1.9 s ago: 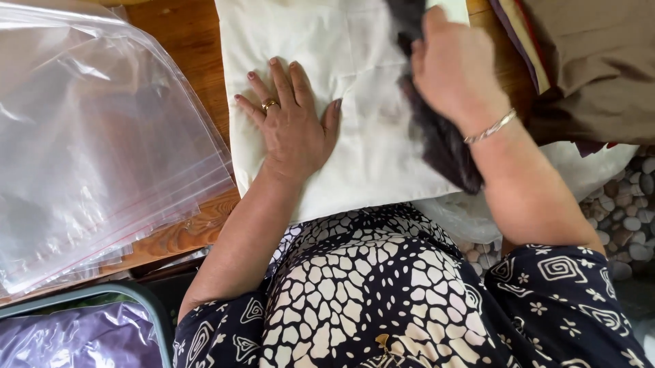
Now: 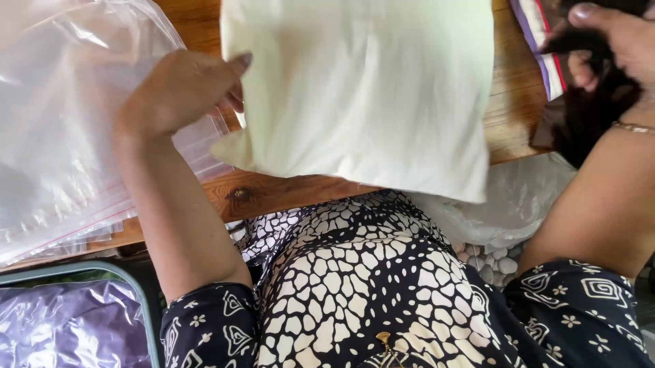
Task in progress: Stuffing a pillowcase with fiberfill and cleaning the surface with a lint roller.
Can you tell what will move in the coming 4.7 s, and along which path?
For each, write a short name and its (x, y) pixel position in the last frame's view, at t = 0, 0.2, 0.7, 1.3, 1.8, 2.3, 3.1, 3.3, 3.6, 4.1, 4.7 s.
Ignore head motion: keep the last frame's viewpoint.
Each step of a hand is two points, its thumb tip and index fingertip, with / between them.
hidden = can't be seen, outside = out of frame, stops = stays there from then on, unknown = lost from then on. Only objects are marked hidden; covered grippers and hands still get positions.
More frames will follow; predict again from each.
white square pillow: (358, 72) (353, 77) (354, 69) (343, 91) (395, 91) (384, 83) (369, 86) (362, 91) (371, 77) (365, 80) (354, 113)
dark feather duster: (594, 87) (456, 30) (482, 16) (466, 16) (462, 158) (404, 131) (438, 37) (477, 28) (330, 90) (362, 28) (469, 17)
left hand: (237, 58)/(239, 86) (343, 91)/(306, 58) (375, 139)/(358, 88) (303, 124)/(330, 113) (315, 149)/(320, 88) (372, 156)/(350, 99) (376, 153)/(338, 94) (349, 113)/(292, 65) (329, 114)/(288, 62) (335, 112)/(290, 80) (348, 149)/(301, 150)
right hand: (595, 2)/(569, 31) (463, 42)/(472, 5) (497, 12)/(489, 15) (455, 10)/outside (472, 159)/(487, 147) (403, 115)/(383, 97) (408, 20)/(410, 18) outside (309, 76)/(306, 74) (321, 27)/(327, 25) (454, 14)/(473, 1)

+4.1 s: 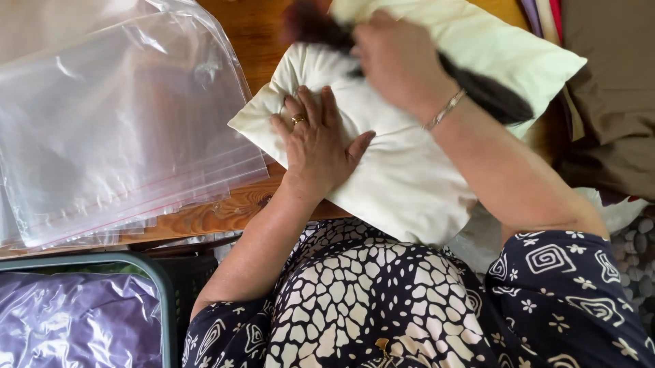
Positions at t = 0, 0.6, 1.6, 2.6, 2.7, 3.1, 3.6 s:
white square pillow: (404, 107) (397, 135) (406, 100) stops
dark feather duster: (399, 61) (497, 61) (446, 145) (531, 162) (527, 149) (441, 144) (476, 127)
left hand: (369, 133)/(327, 100) (379, 168)/(333, 165) (396, 118)/(365, 64) (392, 109)/(364, 62) (392, 109)/(364, 63) stops
right hand: (362, 57)/(367, 56) (484, 56)/(502, 48) (438, 124)/(444, 124) (539, 124)/(553, 127) (527, 114)/(547, 120) (450, 119)/(448, 113) (473, 89)/(491, 95)

